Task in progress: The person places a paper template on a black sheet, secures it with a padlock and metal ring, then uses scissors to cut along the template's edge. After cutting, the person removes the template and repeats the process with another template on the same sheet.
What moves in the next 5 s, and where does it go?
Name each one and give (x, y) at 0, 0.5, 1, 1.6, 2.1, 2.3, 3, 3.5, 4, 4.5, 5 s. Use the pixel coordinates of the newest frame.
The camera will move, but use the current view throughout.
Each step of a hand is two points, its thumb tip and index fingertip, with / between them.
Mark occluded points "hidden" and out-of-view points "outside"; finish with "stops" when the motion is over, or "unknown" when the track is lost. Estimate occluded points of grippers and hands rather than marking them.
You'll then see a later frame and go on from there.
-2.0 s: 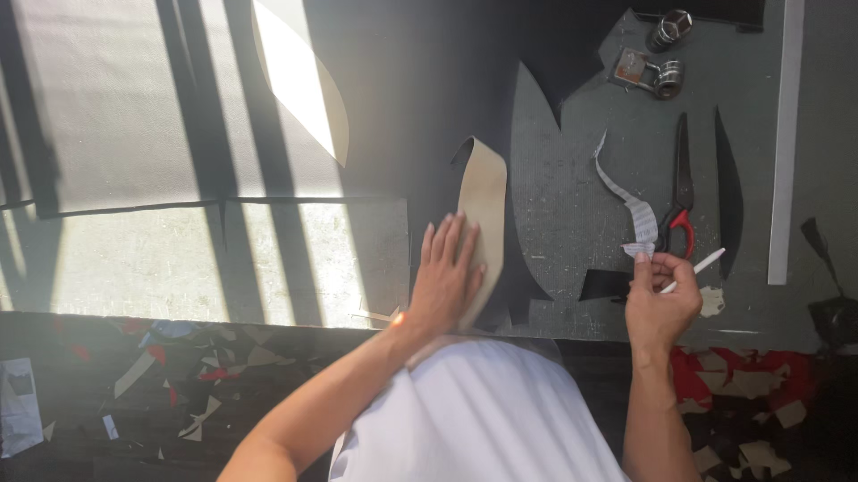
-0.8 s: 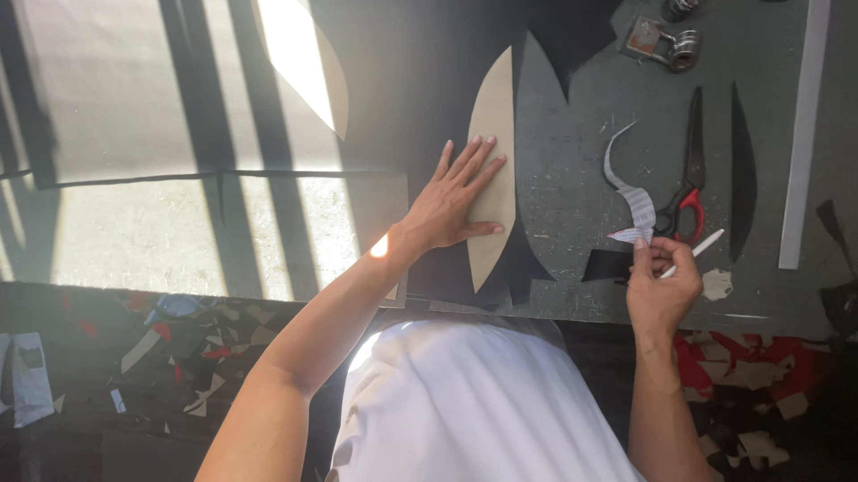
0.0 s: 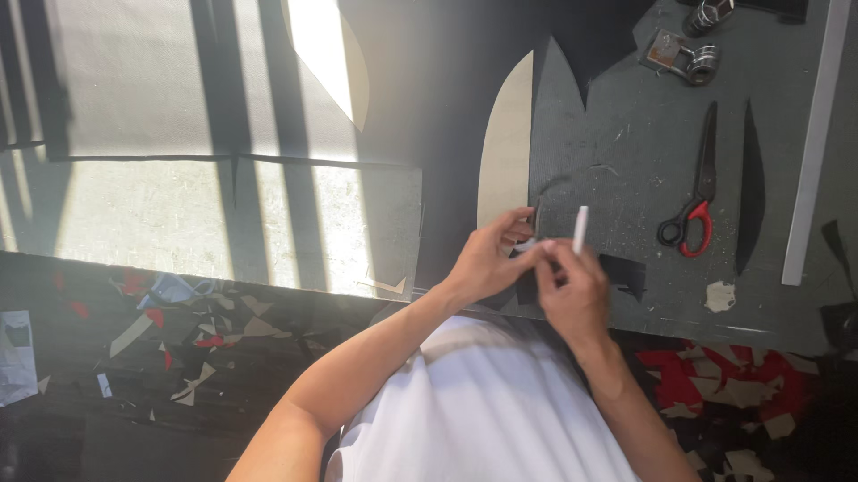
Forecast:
white printed paper template: (534, 228) (503, 218) (466, 223) (452, 190) (458, 156) (448, 151) (441, 162) (451, 166) (448, 181) (456, 159) (455, 155)
white marking pen: (579, 233) (557, 192) (503, 137) (504, 194) (498, 221) (499, 208) (581, 247) (593, 262) (600, 262) (592, 255) (591, 251)
left hand: (540, 246)/(529, 213) (497, 246)/(501, 236) (466, 264)/(463, 242) (428, 160)/(433, 147) (451, 92)/(457, 49) (445, 149)/(421, 120) (431, 215)/(445, 173) (455, 212)/(456, 167) (462, 250)/(455, 176) (493, 268)/(504, 180) (490, 270)/(503, 180)
right hand: (540, 258)/(545, 247) (517, 203)/(518, 182) (476, 167)/(465, 142) (465, 218)/(467, 198) (461, 215)/(471, 214) (462, 220)/(470, 208) (537, 254)/(539, 246) (549, 266)/(551, 261) (557, 264)/(560, 258) (546, 259)/(553, 259) (545, 257)/(552, 256)

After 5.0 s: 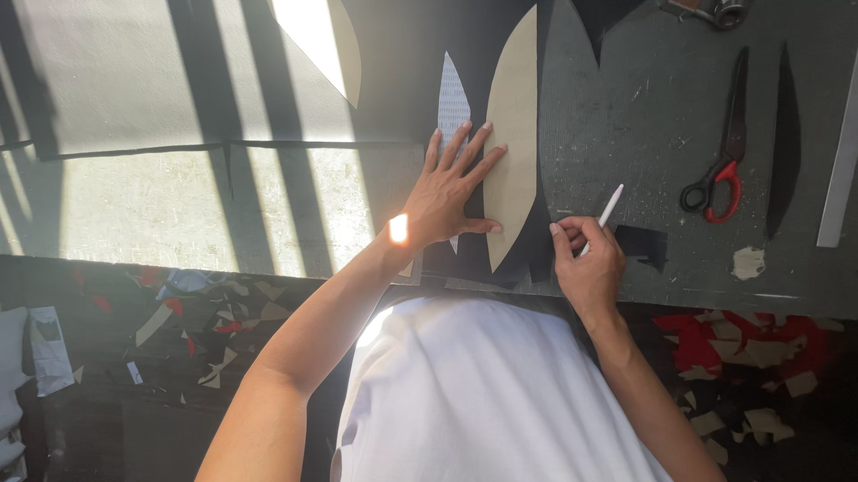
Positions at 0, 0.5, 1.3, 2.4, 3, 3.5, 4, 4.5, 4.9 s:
white marking pen: (603, 218) (605, 216) (649, 182) outside outside (510, 147) (519, 25) (531, 163) (547, 150)
silver padlock: (689, 4) (689, 4) (689, 4) outside outside (515, 169) (516, 167) (509, 180) (511, 173)
metal socket ring: (727, 12) (727, 12) (727, 12) outside outside (621, 15) (505, 52) (522, 70) (522, 70)
left hand: (496, 244)/(506, 147) (495, 246)/(506, 151) (498, 243)/(511, 144) (499, 239)/(509, 142) (504, 237)/(512, 137) (498, 240)/(495, 136) stops
right hand: (554, 228)/(561, 225) (556, 229)/(563, 227) (595, 197)/(598, 195) (698, 5)/outside (666, 15)/outside (531, 183)/(495, 147) (503, 59)/(489, 32) (495, 209)/(510, 167) (523, 200)/(525, 159)

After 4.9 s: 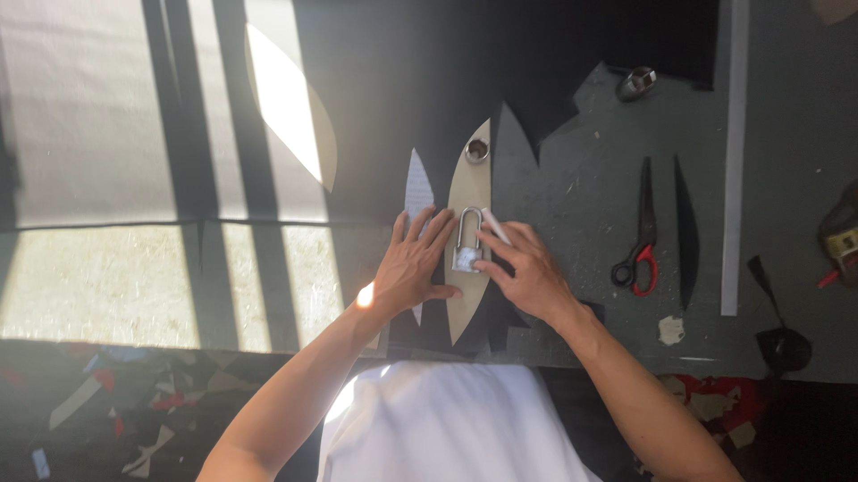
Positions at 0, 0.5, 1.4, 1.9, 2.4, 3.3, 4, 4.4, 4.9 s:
white printed paper template: (418, 201) (425, 275) (431, 82) (415, 129) stops
white marking pen: (496, 228) (592, 212) (569, 218) stops
silver padlock: (468, 245) (459, 230) stops
metal socket ring: (476, 150) (476, 150) (476, 150) (473, 176) (481, 186) (464, 145) stops
red and black scissors: (643, 238) (643, 238) (651, 263) (645, 265) (652, 316) (421, 412) (410, 386) (413, 385) (425, 369)
left hand: (458, 302)/(451, 219) (476, 206)/(455, 162) (459, 109)/(450, 83) (479, 191)/(476, 154) (481, 205)/(483, 160) (444, 317)/(448, 306) (439, 318)/(445, 306) stops
right hand: (479, 270)/(479, 235) (566, 246)/(581, 215) (616, 304)/(628, 281) (601, 298)/(625, 259) (614, 363)/(648, 324) (389, 463)/(392, 446) (361, 421)/(379, 413) (360, 418)/(374, 419) (373, 400)/(389, 397)

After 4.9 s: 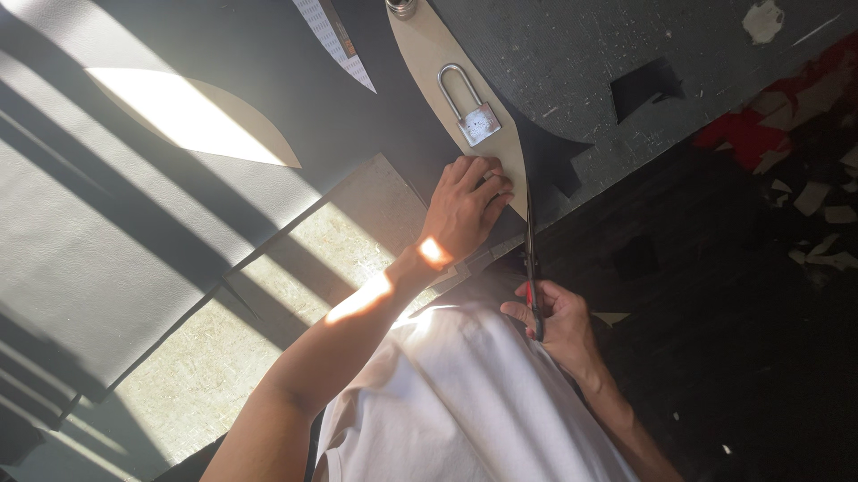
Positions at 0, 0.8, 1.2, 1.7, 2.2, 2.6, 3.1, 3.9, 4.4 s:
red and black scissors: (531, 262) (538, 238) (538, 234) (538, 224) (544, 221) (552, 208) (541, 220) (544, 208) (559, 199)
left hand: (507, 198)/(506, 187) (509, 198)/(507, 187) (508, 200)/(506, 188) (505, 203)/(503, 191) (506, 203)/(505, 192) (494, 187)/(488, 106) (501, 189)/(496, 108) (500, 190)/(493, 111) (498, 187)/(487, 116)
right hand: (501, 309)/(514, 295) (510, 286)/(523, 272) (513, 281)/(527, 267) (515, 269)/(530, 257) (520, 264)/(535, 252) (546, 261)/(555, 249) (517, 266)/(533, 256) (523, 256)/(536, 248) (549, 249)/(559, 234)

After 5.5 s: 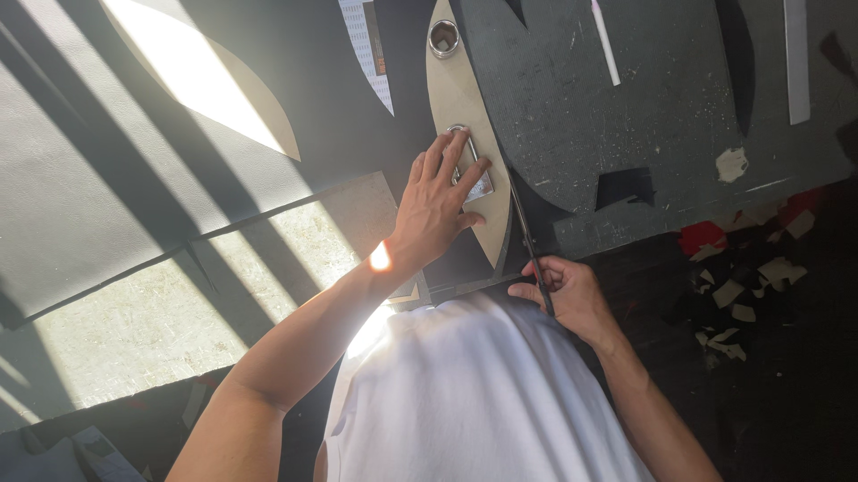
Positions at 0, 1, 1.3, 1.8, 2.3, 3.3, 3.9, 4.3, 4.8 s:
metal socket ring: (444, 39) (444, 39) (444, 39) (444, 39) (452, 37) (442, 62) stops
red and black scissors: (530, 245) (529, 233) (525, 221) (525, 210) (521, 198) (514, 176) (509, 160) (503, 144) (495, 124)
left hand: (479, 227)/(486, 162) (478, 228)/(484, 155) (481, 228)/(484, 147) (495, 207)/(481, 141) (466, 85)/(465, 8) (462, 89)/(453, 50) (463, 90)/(451, 52) (460, 89)/(450, 50) (457, 86)/(446, 48)
right hand: (509, 291)/(523, 281) (506, 273)/(523, 264) (504, 265)/(521, 255) (504, 252)/(521, 242) (501, 239)/(517, 230) (495, 217)/(511, 210) (487, 201)/(505, 197) (481, 185)/(499, 179) (476, 169)/(492, 163)

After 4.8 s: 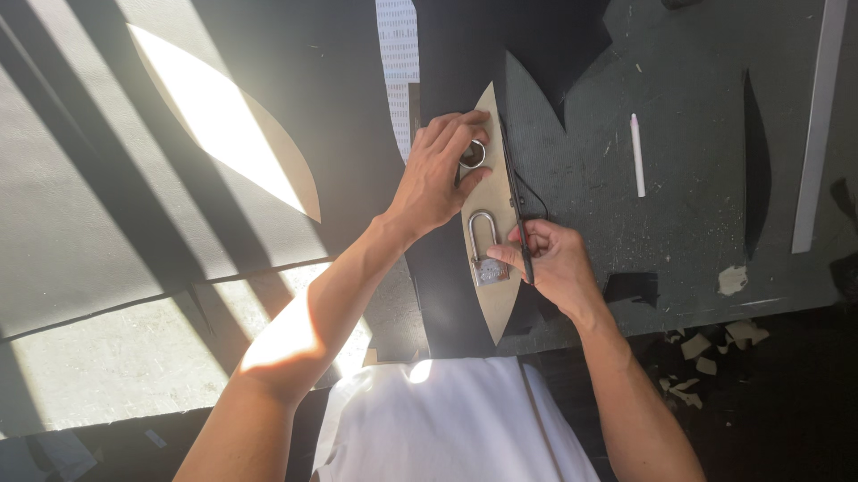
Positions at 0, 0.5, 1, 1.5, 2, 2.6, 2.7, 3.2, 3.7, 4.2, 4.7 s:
silver padlock: (487, 254) (487, 254) (487, 254) (487, 254) (487, 254) (487, 254) (515, 239) (535, 245) (530, 258) stops
metal socket ring: (472, 153) (476, 156) (473, 158) (485, 148) (492, 127) (535, 135) hidden hidden hidden hidden hidden
red and black scissors: (517, 212) (519, 204) (516, 188) (558, 271) (569, 350) (553, 398) (550, 392) (556, 403) (538, 399) (529, 400) (522, 383)
left hand: (487, 176)/(484, 145) (489, 181)/(486, 147) (490, 182)/(487, 149) (482, 177)/(502, 137) (495, 149)/(502, 104) (519, 309)/(524, 294) (521, 297)/(523, 267) (526, 279)/(549, 258) (482, 322)/(511, 310) (488, 338)/(506, 312) (487, 352)/(500, 293)
right hand: (493, 253)/(509, 246) (493, 247)/(509, 240) (487, 232)/(505, 228) (534, 308)/(551, 305) (541, 388)/(553, 382) (551, 450)/(552, 431) (552, 443)/(550, 423) (554, 453)/(553, 430) (529, 448)/(534, 426) (517, 447)/(525, 431) (507, 427)/(515, 414)

